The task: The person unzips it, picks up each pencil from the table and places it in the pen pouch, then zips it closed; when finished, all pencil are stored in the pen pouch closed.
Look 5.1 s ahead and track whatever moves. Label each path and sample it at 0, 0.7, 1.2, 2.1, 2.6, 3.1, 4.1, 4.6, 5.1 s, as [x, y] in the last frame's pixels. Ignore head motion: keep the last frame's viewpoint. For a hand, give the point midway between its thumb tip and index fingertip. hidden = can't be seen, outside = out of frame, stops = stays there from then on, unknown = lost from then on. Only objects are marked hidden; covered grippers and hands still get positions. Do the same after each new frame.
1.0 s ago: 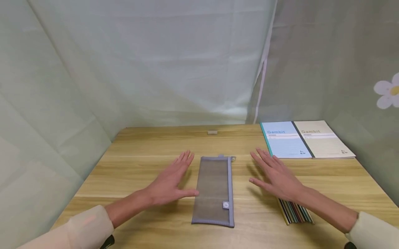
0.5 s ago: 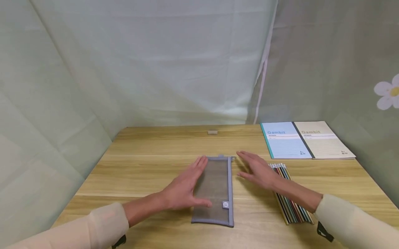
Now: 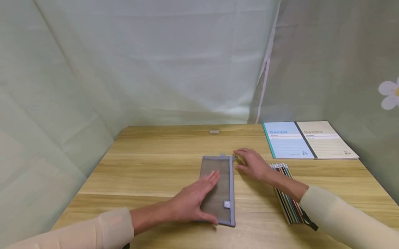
grey mesh zipper pen pouch: [218, 190] [216, 186] [216, 184] [220, 167] stops
left hand: [213, 198] [218, 213] [216, 214] [201, 185] [192, 175] [186, 170] [183, 169] stops
right hand: [229, 159] [227, 160] [229, 160] [238, 156] [244, 158] [250, 159] [255, 163] [252, 159] [248, 159]

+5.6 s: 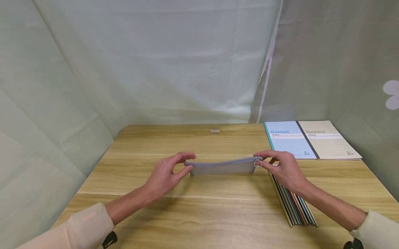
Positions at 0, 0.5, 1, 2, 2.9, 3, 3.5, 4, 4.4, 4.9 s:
grey mesh zipper pen pouch: [223, 167] [225, 165] [216, 160] [217, 156] [214, 155] [212, 155] [243, 167] [232, 166] stops
left hand: [187, 163] [214, 159] [246, 167] [247, 168] [246, 163] [244, 162] [235, 163] [215, 162] [198, 161] [186, 158]
right hand: [248, 161] [248, 161] [248, 161] [245, 164] [248, 163] [249, 164] [249, 167] [250, 167] [256, 164] [264, 163]

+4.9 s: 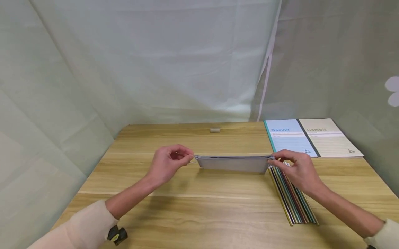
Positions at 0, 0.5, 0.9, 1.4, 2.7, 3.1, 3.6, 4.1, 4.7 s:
grey mesh zipper pen pouch: [233, 164] [233, 166] [232, 166] [230, 168] [234, 173] [233, 175] [224, 171] [218, 175] [213, 180]
left hand: [186, 157] [180, 162] [180, 167] [189, 153] [218, 172] [218, 173] [212, 174] [207, 177] [206, 181]
right hand: [264, 162] [262, 164] [260, 166] [260, 167] [258, 169] [257, 169] [261, 169] [266, 172] [277, 171]

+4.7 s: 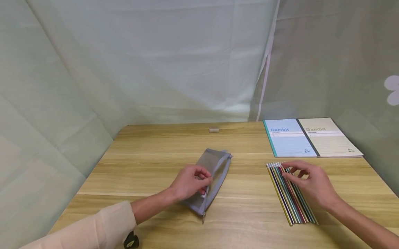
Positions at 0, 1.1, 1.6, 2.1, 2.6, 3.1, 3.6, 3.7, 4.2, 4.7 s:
yellow pencil: [311, 210] [311, 210] [303, 192] [304, 192] [305, 190] [299, 177] [308, 182] [308, 181] [296, 173] [266, 175]
right hand: [276, 171] [289, 179] [291, 179] [291, 180] [293, 178] [294, 177] [295, 170] [295, 169] [286, 160] [260, 163]

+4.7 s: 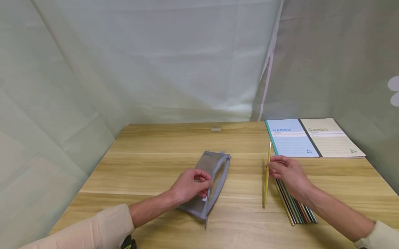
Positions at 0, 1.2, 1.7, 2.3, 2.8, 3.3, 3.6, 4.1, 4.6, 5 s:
grey mesh zipper pen pouch: [212, 184] [212, 184] [211, 183] [210, 182] [210, 182] [210, 183] [210, 182] [209, 171] [206, 174] [205, 178]
yellow pencil: [267, 175] [227, 179] [224, 175] [220, 178] [216, 180] hidden hidden hidden hidden hidden
left hand: [205, 183] [205, 183] [205, 182] [206, 182] [206, 182] [205, 182] [204, 180] [198, 166] [197, 169] [198, 174]
right hand: [262, 163] [225, 169] [222, 166] [215, 174] [211, 176] [214, 176] [220, 176] [247, 175] [273, 172] [288, 176]

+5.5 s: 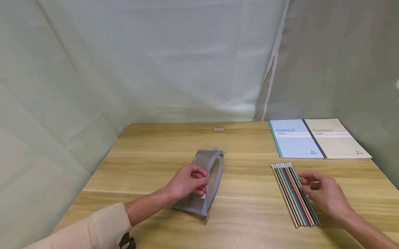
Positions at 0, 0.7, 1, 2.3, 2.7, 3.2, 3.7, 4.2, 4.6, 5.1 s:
teal pencil: [305, 194] [306, 193] [307, 193] [303, 180] [304, 179] [311, 170] [302, 167] [268, 169] [246, 173] [224, 180]
right hand: [295, 183] [297, 181] [296, 182] [298, 181] [299, 180] [302, 169] [287, 158] [258, 160] [238, 165] [220, 172]

